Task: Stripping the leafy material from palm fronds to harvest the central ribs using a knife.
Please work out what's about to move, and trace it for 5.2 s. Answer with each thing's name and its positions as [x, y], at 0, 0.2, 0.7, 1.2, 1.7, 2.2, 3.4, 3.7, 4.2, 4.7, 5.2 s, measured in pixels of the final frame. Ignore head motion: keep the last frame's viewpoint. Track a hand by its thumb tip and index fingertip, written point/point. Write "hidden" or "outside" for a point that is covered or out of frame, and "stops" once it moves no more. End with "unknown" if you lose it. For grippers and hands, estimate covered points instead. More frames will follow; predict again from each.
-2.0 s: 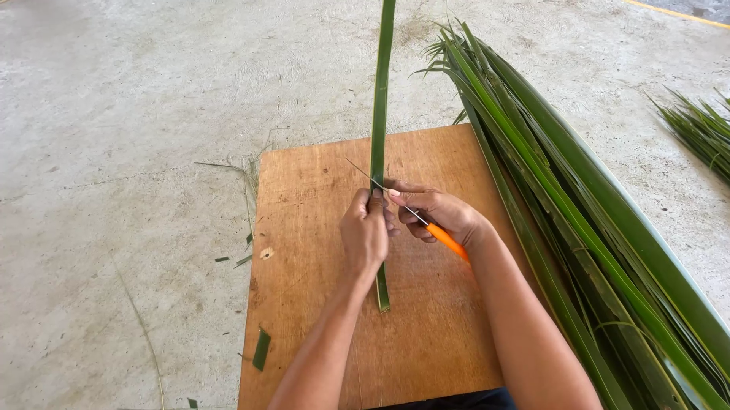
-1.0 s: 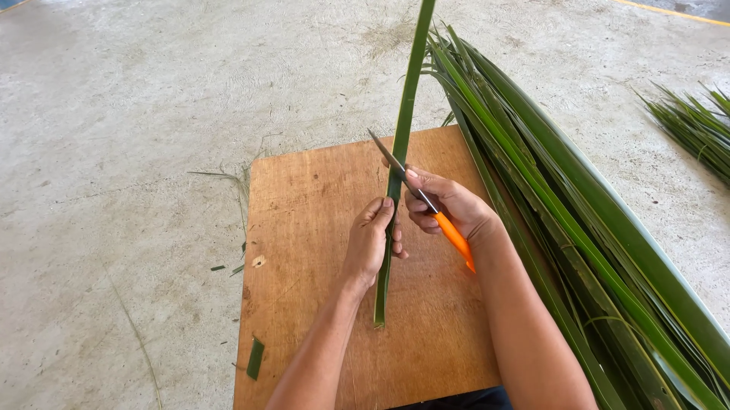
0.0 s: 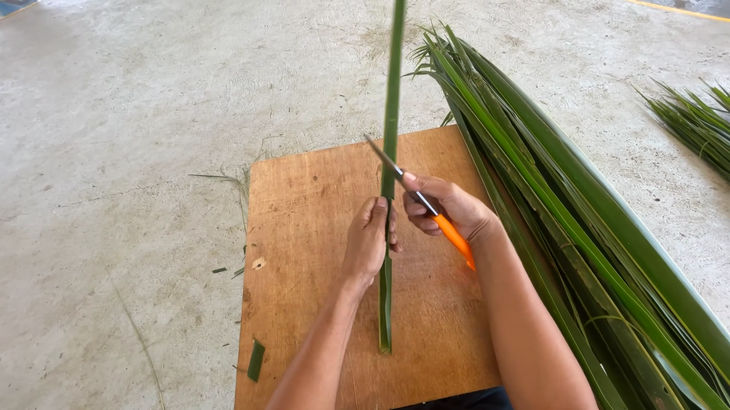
orange-handled knife: [430, 210] [433, 209] [422, 219] [432, 209] [424, 217] [421, 219] [419, 219] [428, 211] [418, 220] [428, 208] [416, 221]
long green palm leaflet: [388, 178] [397, 184] [384, 192] [391, 190] [386, 204] [381, 209] [379, 204] [385, 205] [378, 205] [383, 202] [376, 206]
right hand: [408, 173]/[414, 195] [411, 175]/[406, 184] [399, 187]/[395, 195] [413, 173]/[410, 188] [400, 186]/[391, 195] [398, 188]/[398, 200] [394, 191]/[390, 201] [408, 177]/[408, 190] [395, 192]/[388, 198] [408, 173]/[407, 189] [389, 193]/[382, 198]

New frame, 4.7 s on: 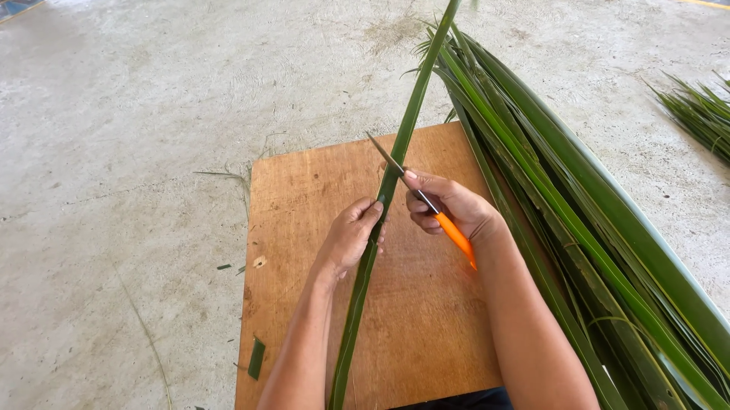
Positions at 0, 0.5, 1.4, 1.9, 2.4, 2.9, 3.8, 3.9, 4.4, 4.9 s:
orange-handled knife: [430, 206] [418, 220] [422, 218] [422, 217] [428, 215] [426, 217] [423, 221] [423, 221] [428, 214] [455, 200]
left hand: [380, 204]/[388, 219] [373, 193]/[384, 209] [376, 193]/[391, 207] [375, 195]/[386, 212] [374, 189]/[389, 199] [375, 189]/[387, 197] [377, 195]/[388, 204] [375, 195]/[385, 208] [378, 190]/[389, 203] [397, 207]/[403, 212]
right hand: [410, 171]/[408, 187] [390, 192]/[384, 196] [397, 189]/[386, 194] [398, 187]/[394, 198] [401, 182]/[410, 195] [401, 187]/[394, 194] [396, 192]/[375, 185] [395, 193]/[376, 195] [404, 182]/[382, 179] [441, 148]/[426, 145]

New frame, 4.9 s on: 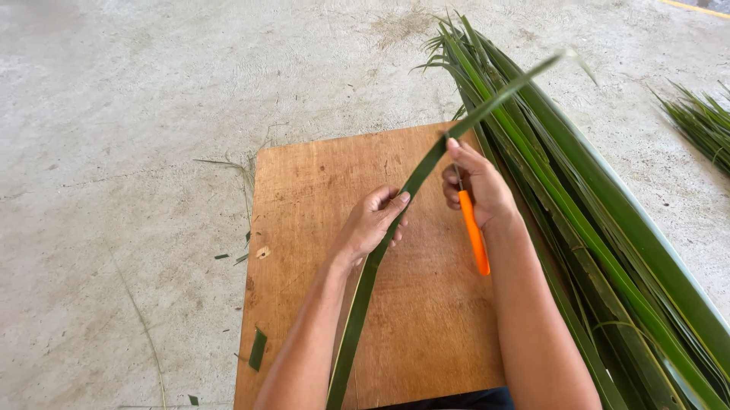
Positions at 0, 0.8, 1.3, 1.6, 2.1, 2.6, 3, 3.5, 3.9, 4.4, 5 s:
orange-handled knife: [463, 195] [441, 202] [421, 223] [425, 217] [424, 214] [441, 205] [432, 216] [432, 215] [440, 210] [431, 215] [430, 214]
long green palm leaflet: [405, 197] [396, 203] [381, 213] [384, 203] [382, 199] [397, 202] [388, 206] [390, 202] [398, 197] [390, 201] [390, 199]
left hand: [403, 200]/[409, 205] [393, 214]/[398, 212] [392, 210]/[396, 220] [379, 197]/[389, 204] [377, 191]/[387, 202] [392, 203]/[396, 219] [387, 190]/[398, 200] [386, 189]/[398, 193] [391, 193]/[403, 204] [397, 195]/[403, 205] [386, 193]/[396, 202]
right hand: [451, 141]/[435, 138] [420, 164]/[402, 163] [392, 196]/[390, 209] [400, 186]/[384, 183] [403, 183]/[384, 184] [425, 170]/[412, 175] [408, 186]/[390, 188] [407, 188]/[399, 203] [417, 177]/[406, 185] [407, 184]/[388, 190] [403, 190]/[390, 198]

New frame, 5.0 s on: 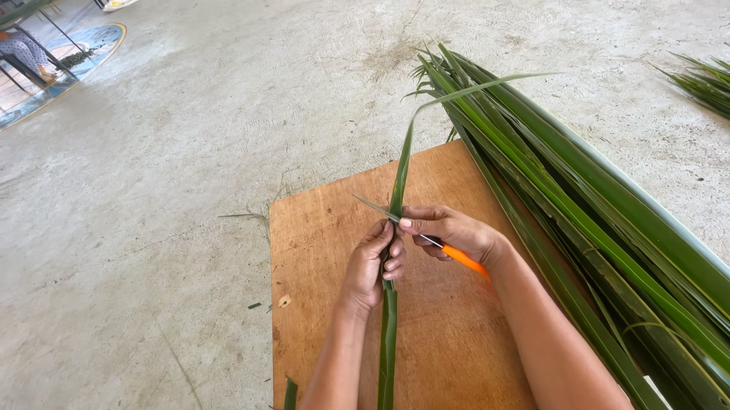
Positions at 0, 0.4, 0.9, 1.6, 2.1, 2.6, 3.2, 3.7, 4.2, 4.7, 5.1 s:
orange-handled knife: [432, 241] [434, 242] [432, 242] [417, 227] [420, 229] [429, 213] [462, 199] [429, 236] [450, 215] [437, 212] [454, 215]
long green palm leaflet: [391, 232] [395, 236] [389, 237] [376, 242] [377, 242] [379, 257] [379, 263] [385, 273] [419, 302] [386, 302] [387, 300]
left hand: [387, 226]/[399, 233] [388, 227]/[399, 237] [383, 226]/[389, 236] [372, 223]/[384, 237] [375, 224]/[391, 235] [384, 230]/[393, 247] [384, 241]/[392, 255] [386, 232]/[397, 244] [423, 272]/[432, 281] [401, 236]/[394, 215] [395, 233]/[406, 222]
right hand: [400, 222]/[391, 231] [406, 226]/[395, 236] [398, 227]/[384, 218] [387, 237]/[390, 180] [387, 233]/[375, 197] [402, 211]/[397, 185] [442, 178]/[453, 146] [403, 201]/[438, 172] [419, 194]/[423, 181] [398, 211]/[409, 202] [438, 169]/[423, 187]

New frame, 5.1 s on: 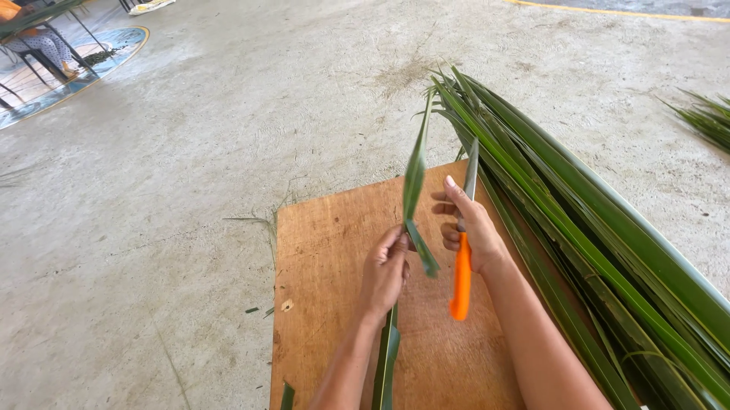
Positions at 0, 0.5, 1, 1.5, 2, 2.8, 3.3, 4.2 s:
orange-handled knife: [464, 228] [447, 241] [445, 242] [478, 229] [541, 210] [432, 246] [450, 232] [449, 209]
long green palm leaflet: [392, 307] [390, 311] [382, 311] [358, 303] [348, 304] [374, 294] [389, 306] [322, 313]
thin green leaf strip: hidden hidden hidden [454, 219] [519, 179] [457, 191] [457, 191] [469, 186]
left hand: [404, 241]/[416, 231] [409, 240]/[413, 236] [394, 238]/[402, 240] [352, 240]/[359, 240] [338, 241]/[345, 245] [389, 235]/[400, 236] [391, 290]/[392, 294] [314, 253]/[314, 260]
right hand: [452, 182]/[435, 198] [407, 226]/[421, 230] [412, 229]/[418, 242] [458, 198]/[456, 203] [563, 176]/[559, 178] [411, 204]/[403, 203] [438, 187]/[407, 190] [437, 203]/[441, 195]

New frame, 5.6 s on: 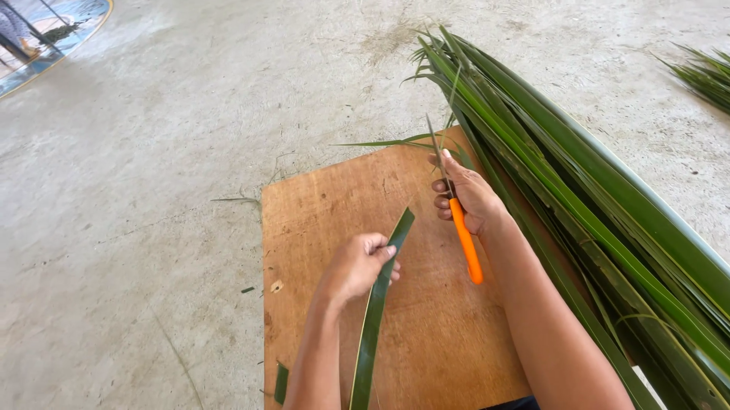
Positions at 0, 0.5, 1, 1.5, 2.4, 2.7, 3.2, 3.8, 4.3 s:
orange-handled knife: [453, 198] [422, 221] [414, 229] [414, 230] [400, 210] [399, 212] [417, 189] [401, 212] [401, 216]
long green palm leaflet: [383, 273] [370, 254] [371, 251] [365, 252] [358, 255] stops
left hand: [392, 250]/[398, 257] [370, 211]/[386, 212] [369, 210]/[384, 223] [367, 206]/[376, 221] [357, 204]/[368, 209] [358, 205]/[366, 218] [359, 210]/[369, 224] [360, 211]/[374, 218] [360, 214]/[367, 220]
right hand: [446, 153]/[430, 161] [400, 182]/[403, 225] [386, 203]/[391, 229] [383, 208]/[375, 217] [371, 213]/[378, 184] [369, 215]/[363, 169] [397, 188]/[396, 162] [377, 222]/[378, 182] [373, 224]/[372, 197]

